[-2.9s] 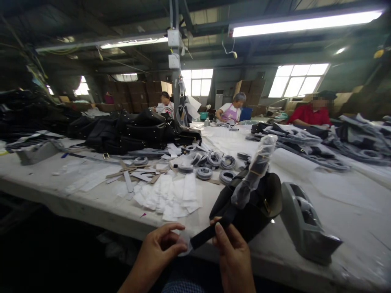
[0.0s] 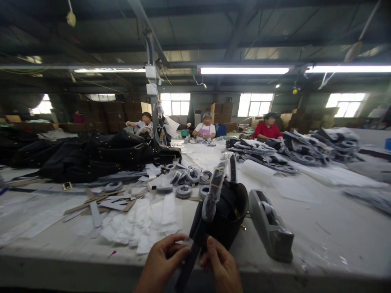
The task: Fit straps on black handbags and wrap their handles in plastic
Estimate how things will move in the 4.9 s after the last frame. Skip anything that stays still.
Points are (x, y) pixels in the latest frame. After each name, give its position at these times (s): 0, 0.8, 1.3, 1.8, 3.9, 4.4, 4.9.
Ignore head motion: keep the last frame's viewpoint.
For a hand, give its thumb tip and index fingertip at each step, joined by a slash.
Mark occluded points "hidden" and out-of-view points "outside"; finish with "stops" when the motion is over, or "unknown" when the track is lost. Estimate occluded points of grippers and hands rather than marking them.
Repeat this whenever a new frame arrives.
translucent plastic sleeve: (186, 267) (189, 255) (194, 240) (191, 254) hidden (192, 244) (191, 247)
piece of clear tape: hidden hidden hidden hidden (285, 237) (201, 232) (200, 247)
left hand: (191, 247)/(189, 239) (195, 231)/(195, 232) (193, 241)/(199, 231) (180, 270)/(185, 260) unknown
right hand: (208, 238)/(199, 247) (199, 224)/(198, 236) (198, 223)/(195, 240) (200, 222)/(201, 243) (286, 242)/(290, 247) (201, 229)/(203, 242) (203, 239)/(202, 245)

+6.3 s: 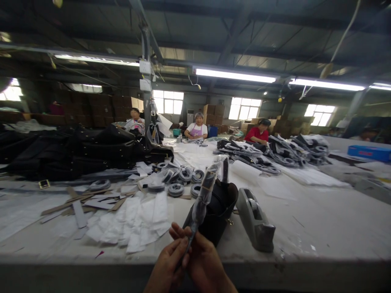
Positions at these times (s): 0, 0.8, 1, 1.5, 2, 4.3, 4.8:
black handbag with wrapped handle: (213, 210) (209, 203) (205, 193) (203, 216) (208, 208) (211, 210) (208, 210)
translucent plastic sleeve: (188, 246) (234, 247) hidden hidden hidden hidden hidden
translucent plastic sleeve: hidden hidden hidden hidden hidden (166, 254) (154, 285)
left hand: (189, 237)/(190, 251) (170, 231)/(175, 225) (160, 218)/(157, 203) (195, 249)/(193, 239) (188, 249)/(194, 269) (179, 235)/(179, 234) (165, 263)/(161, 264)
right hand: (194, 230)/(184, 234) (210, 120)/(220, 129) (212, 121)/(215, 125) (211, 155)/(209, 146) (188, 230)/(183, 236) (187, 233)/(185, 251) (196, 223)/(191, 221)

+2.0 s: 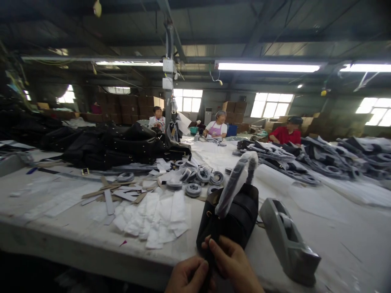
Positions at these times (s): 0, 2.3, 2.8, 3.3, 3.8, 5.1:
translucent plastic sleeve: hidden (184, 261) (171, 292) (172, 290) (171, 285) (195, 274)
left hand: (208, 262)/(213, 284) (198, 243)/(198, 241) (183, 272)/(178, 269) (182, 278)/(178, 275) (179, 277)/(175, 274) (207, 237)/(208, 241)
right hand: (208, 240)/(202, 244) (207, 244)/(204, 262) (218, 235)/(212, 230) (213, 231)/(212, 224) (214, 233)/(212, 225) (219, 234)/(210, 257)

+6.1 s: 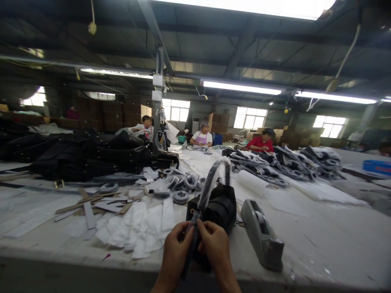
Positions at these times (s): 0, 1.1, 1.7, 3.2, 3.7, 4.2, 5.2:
translucent plastic sleeve: (190, 244) (190, 246) (195, 235) hidden hidden (197, 232) (196, 237)
piece of clear tape: hidden hidden hidden hidden (274, 224) (249, 253) (200, 236)
right hand: (198, 219)/(195, 232) (199, 219)/(200, 241) (201, 219)/(202, 238) (271, 222)/(270, 232) (285, 229)/(276, 234) (250, 245)/(248, 255) (202, 230)/(198, 239)

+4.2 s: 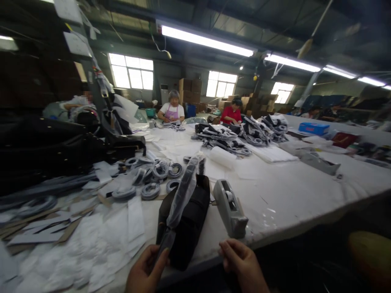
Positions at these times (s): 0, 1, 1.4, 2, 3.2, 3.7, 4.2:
black handbag with wrapped handle: (185, 220) (183, 216) (183, 215) (182, 217) (180, 217) (178, 234) (176, 236)
translucent plastic sleeve: (164, 248) (163, 255) (163, 256) (167, 261) (163, 254) (177, 260) (204, 271)
piece of clear tape: (220, 247) (168, 253) hidden hidden hidden hidden hidden
left hand: (169, 248)/(167, 256) (161, 252)/(163, 267) (163, 255)/(163, 274) (166, 260)/(169, 278) (162, 255)/(166, 271) unknown
right hand: (221, 242)/(219, 247) (168, 250)/(166, 253) (166, 249)/(164, 249) (159, 253)/(162, 257) (175, 242)/(167, 250) (198, 161)/(185, 164) (186, 120)/(185, 136)

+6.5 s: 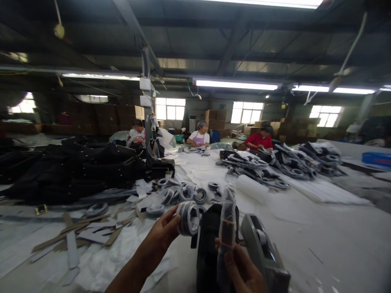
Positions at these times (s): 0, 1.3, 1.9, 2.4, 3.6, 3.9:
black handbag with wrapped handle: (215, 248) (234, 265) (238, 252) (237, 249) (202, 243) (201, 246)
coiled strap wrapped in plastic: (188, 218) (221, 238) (231, 218) (224, 210) (190, 207) (189, 208)
left hand: (180, 214)/(183, 204) (219, 234)/(223, 229) (229, 215)/(220, 200) (227, 211)/(213, 193) (192, 209)/(181, 192) (192, 209)/(182, 192)
right hand: (226, 251)/(219, 241) (244, 234)/(235, 226) (227, 242)/(222, 251) (228, 259)/(225, 240) (223, 222)/(226, 222) (226, 225)/(229, 224)

